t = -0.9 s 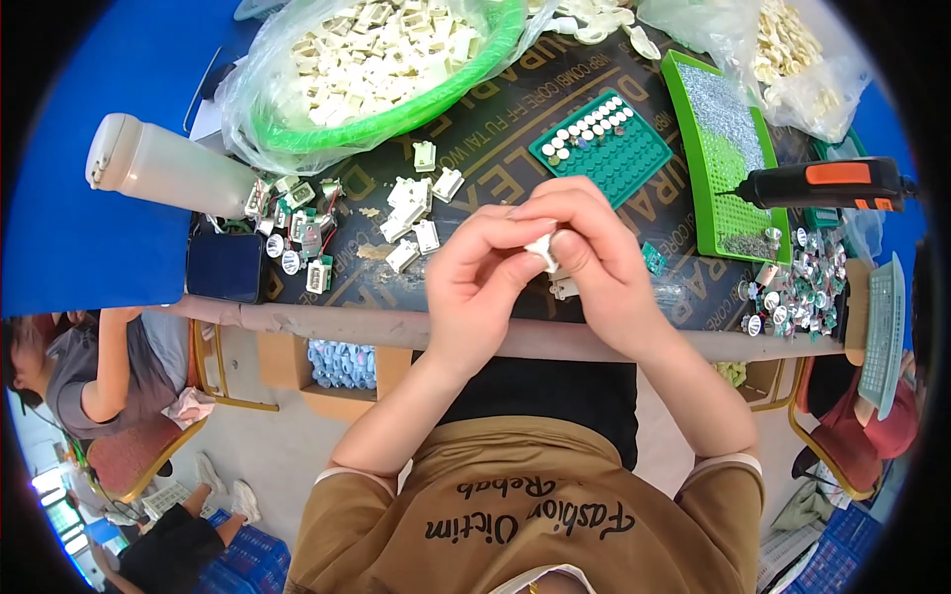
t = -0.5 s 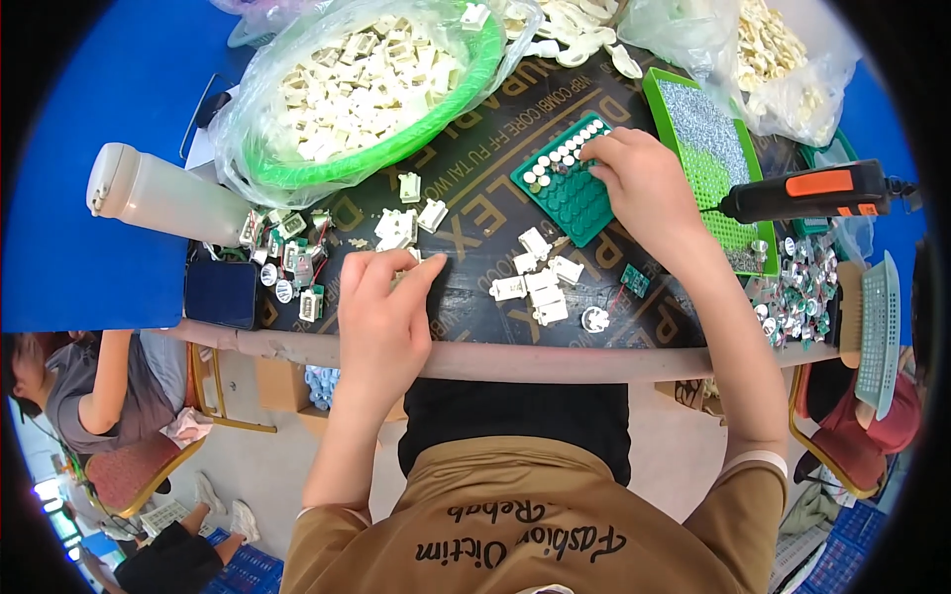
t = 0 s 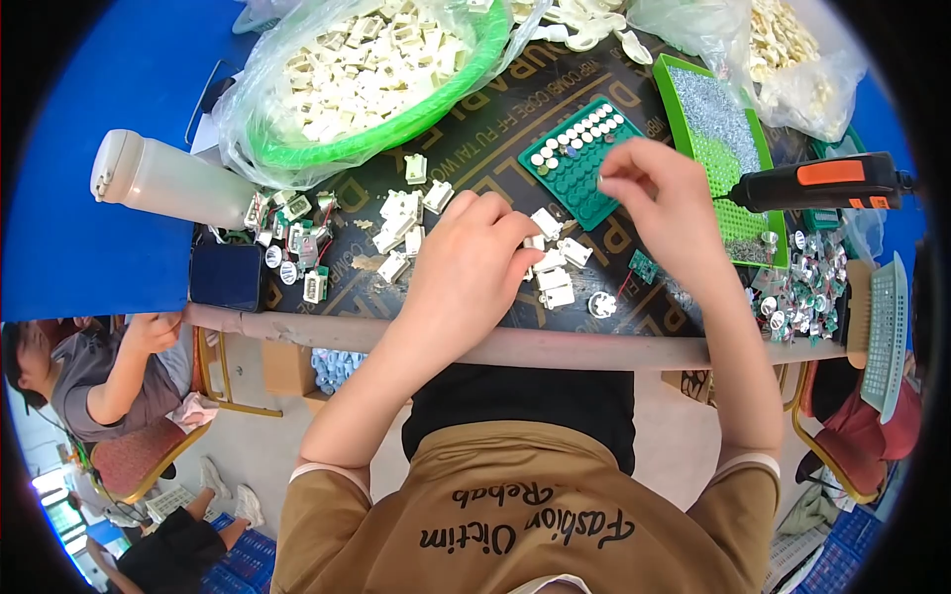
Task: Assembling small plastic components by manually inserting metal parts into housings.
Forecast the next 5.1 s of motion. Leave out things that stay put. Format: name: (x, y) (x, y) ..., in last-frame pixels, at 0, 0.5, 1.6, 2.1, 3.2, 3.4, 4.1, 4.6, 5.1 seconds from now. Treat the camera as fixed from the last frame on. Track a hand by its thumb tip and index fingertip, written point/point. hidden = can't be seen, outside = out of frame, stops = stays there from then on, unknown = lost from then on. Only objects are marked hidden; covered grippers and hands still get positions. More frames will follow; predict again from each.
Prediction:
white plastic housing: (534, 256) (562, 232) (526, 233) (527, 228) (523, 225) (522, 225) (526, 231) (524, 236) (521, 239)
silver button cell: hidden (611, 239) (528, 242) (529, 236) hidden hidden hidden hidden hidden
silver button cell: hidden hidden hidden hidden (616, 118) (614, 123) (532, 209) (524, 232) hidden
left hand: (529, 256)/(532, 232) (556, 250)/(562, 210) (504, 227)/(536, 204) (501, 221)/(528, 198) (499, 219)/(526, 193) (494, 217)/(520, 192) (499, 228)/(514, 201) (500, 234)/(510, 213) (509, 238)/(513, 214)
right hand: (613, 184)/(617, 178) (606, 244)/(617, 229) (632, 147)/(627, 138) (609, 145)/(611, 141) (630, 115)/(630, 114) (626, 118)/(630, 116) (552, 218)/(557, 207) (542, 242)/(546, 228) (546, 233)/(553, 231)

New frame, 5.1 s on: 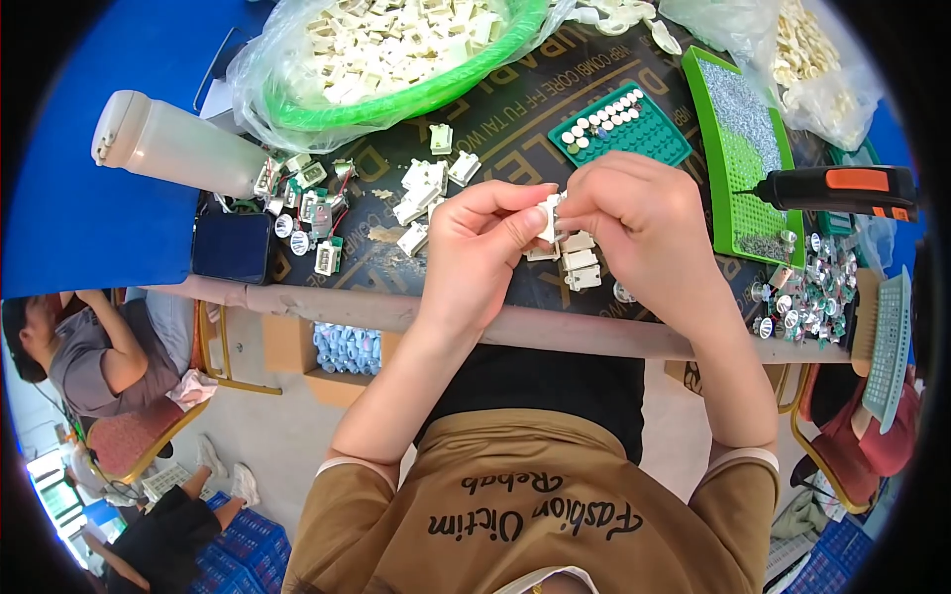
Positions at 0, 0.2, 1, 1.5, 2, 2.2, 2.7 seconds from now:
white plastic housing: (550, 217) (564, 211) (481, 225) hidden hidden hidden hidden
white plastic housing: (541, 251) (541, 251) (541, 251) (541, 251) (590, 219) (597, 222) (570, 196)
silver button cell: hidden hidden hidden hidden hidden (624, 212) (607, 197)
left hand: (538, 215)/(544, 190) (550, 218)/(557, 195) (456, 218)/(464, 201) (530, 271)/(536, 234) (588, 233)/(588, 200) (601, 245)/(606, 209) (556, 198)/(589, 157)
right hand: (579, 211)/(587, 209) (577, 217)/(590, 195) (663, 174)/(653, 157) (629, 138)/(622, 124) (624, 165)/(624, 149) (631, 208)/(631, 199) (641, 188)/(616, 188)

